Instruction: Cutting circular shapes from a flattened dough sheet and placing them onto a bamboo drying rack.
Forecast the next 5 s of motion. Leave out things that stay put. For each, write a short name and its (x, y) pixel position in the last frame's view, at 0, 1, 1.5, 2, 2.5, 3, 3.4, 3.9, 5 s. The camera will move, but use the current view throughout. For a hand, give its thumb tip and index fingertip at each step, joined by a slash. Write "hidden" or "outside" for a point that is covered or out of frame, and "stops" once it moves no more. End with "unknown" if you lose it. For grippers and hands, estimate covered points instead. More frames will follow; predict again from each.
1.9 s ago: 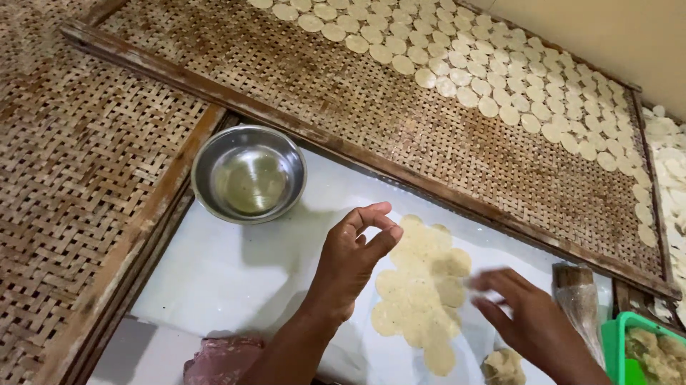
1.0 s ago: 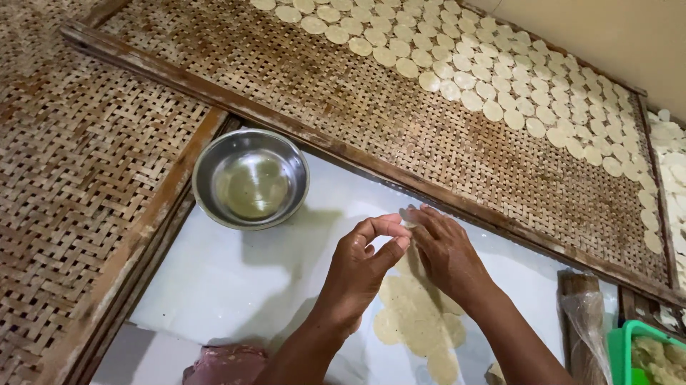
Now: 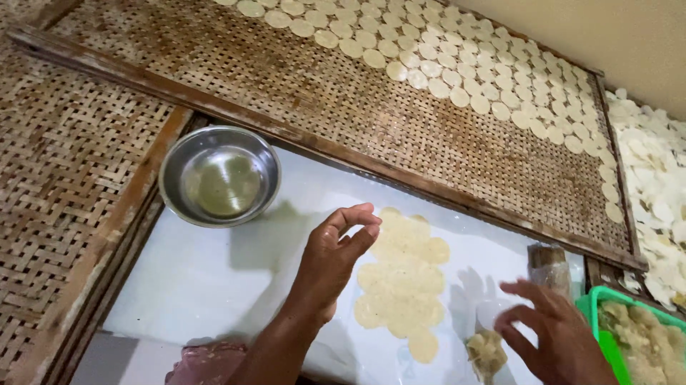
round translucent plastic cutter: (493, 314) (504, 304) stops
thin dough trimming: hidden hidden hidden hidden hidden (397, 263) (409, 263) (418, 264) (439, 269)
right hand: (502, 331)/(505, 331) (417, 292)/(392, 266) (404, 286)/(382, 264) (405, 288)/(382, 261) (404, 277)/(401, 263) (399, 276)/(400, 270) (420, 270)/(411, 260) (409, 271)/(419, 269) (455, 285)/(448, 272)

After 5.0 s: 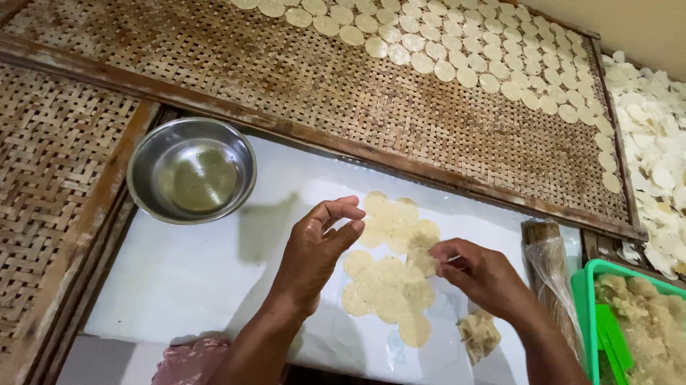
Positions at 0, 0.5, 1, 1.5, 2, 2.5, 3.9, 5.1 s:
thin dough trimming: (424, 259) (410, 261) (425, 289) (414, 278) (410, 292) (487, 318) hidden hidden
right hand: (441, 275)/(434, 261) (413, 266)/(413, 260) (442, 304)/(442, 303) (419, 288)/(415, 273) (410, 302)/(407, 295) (505, 327)/(501, 318) (401, 309)/(385, 296) (380, 295)/(374, 284)

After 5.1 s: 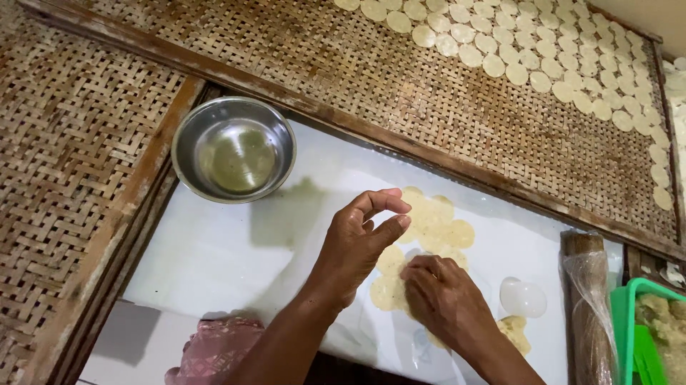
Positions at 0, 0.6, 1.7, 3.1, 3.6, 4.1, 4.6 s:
thin dough trimming: hidden hidden hidden (402, 282) (414, 282) (408, 299) (400, 295)
right hand: (411, 290)/(405, 278) (406, 287)/(410, 288) (405, 295)/(399, 271) (407, 296)/(401, 279) (432, 291)/(422, 284) (415, 305)/(414, 304) (407, 309)/(405, 304)

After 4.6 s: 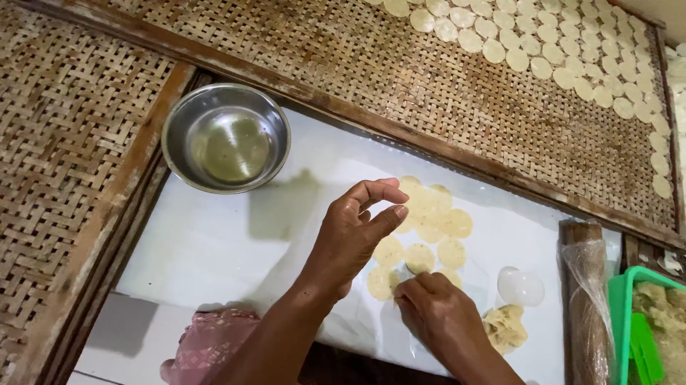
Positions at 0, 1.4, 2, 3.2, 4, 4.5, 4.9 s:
left hand: (403, 216)/(404, 207) (406, 215)/(403, 207) (405, 215)/(403, 207) (399, 206)/(394, 208) (395, 204)/(387, 211) stops
right hand: (403, 303)/(401, 298) (446, 308)/(441, 300) (466, 289)/(460, 281) (499, 247)/(492, 232) (425, 222)/(411, 207) (430, 220)/(428, 209) (421, 225)/(411, 211)

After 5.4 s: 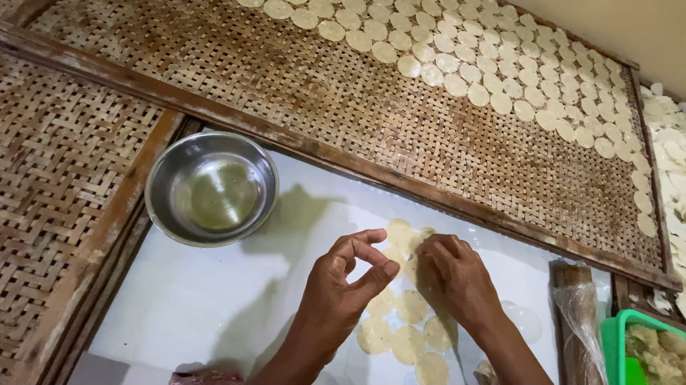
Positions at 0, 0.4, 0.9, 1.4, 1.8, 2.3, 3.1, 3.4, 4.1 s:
right hand: (427, 265)/(422, 254) (414, 257)/(417, 256) (430, 248)/(423, 235) (417, 257)/(416, 250) (434, 256)/(433, 245) (481, 246)/(479, 240) (452, 283)/(447, 271) (469, 281)/(464, 275) (455, 267)/(460, 259)

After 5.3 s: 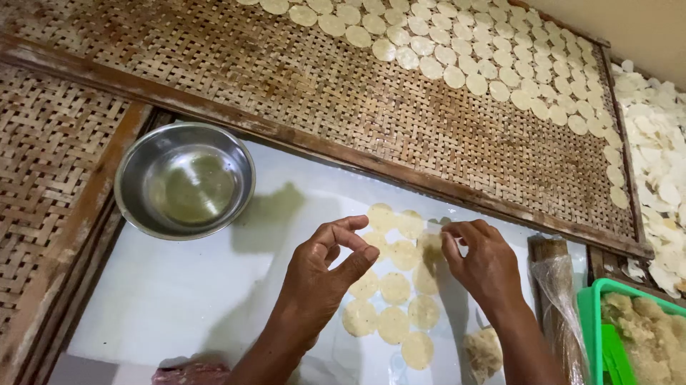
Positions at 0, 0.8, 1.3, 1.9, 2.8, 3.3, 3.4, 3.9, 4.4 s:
thin dough trimming: hidden hidden hidden hidden (423, 252) (431, 261) (430, 261) (435, 264) (424, 248)
right hand: (446, 236)/(448, 229) (430, 258)/(428, 249) (468, 269)/(469, 265) (418, 253)/(421, 246) (426, 266)/(425, 256) (452, 263)/(443, 251) (436, 264)/(433, 252) (446, 274)/(440, 255) (437, 254)/(429, 237)

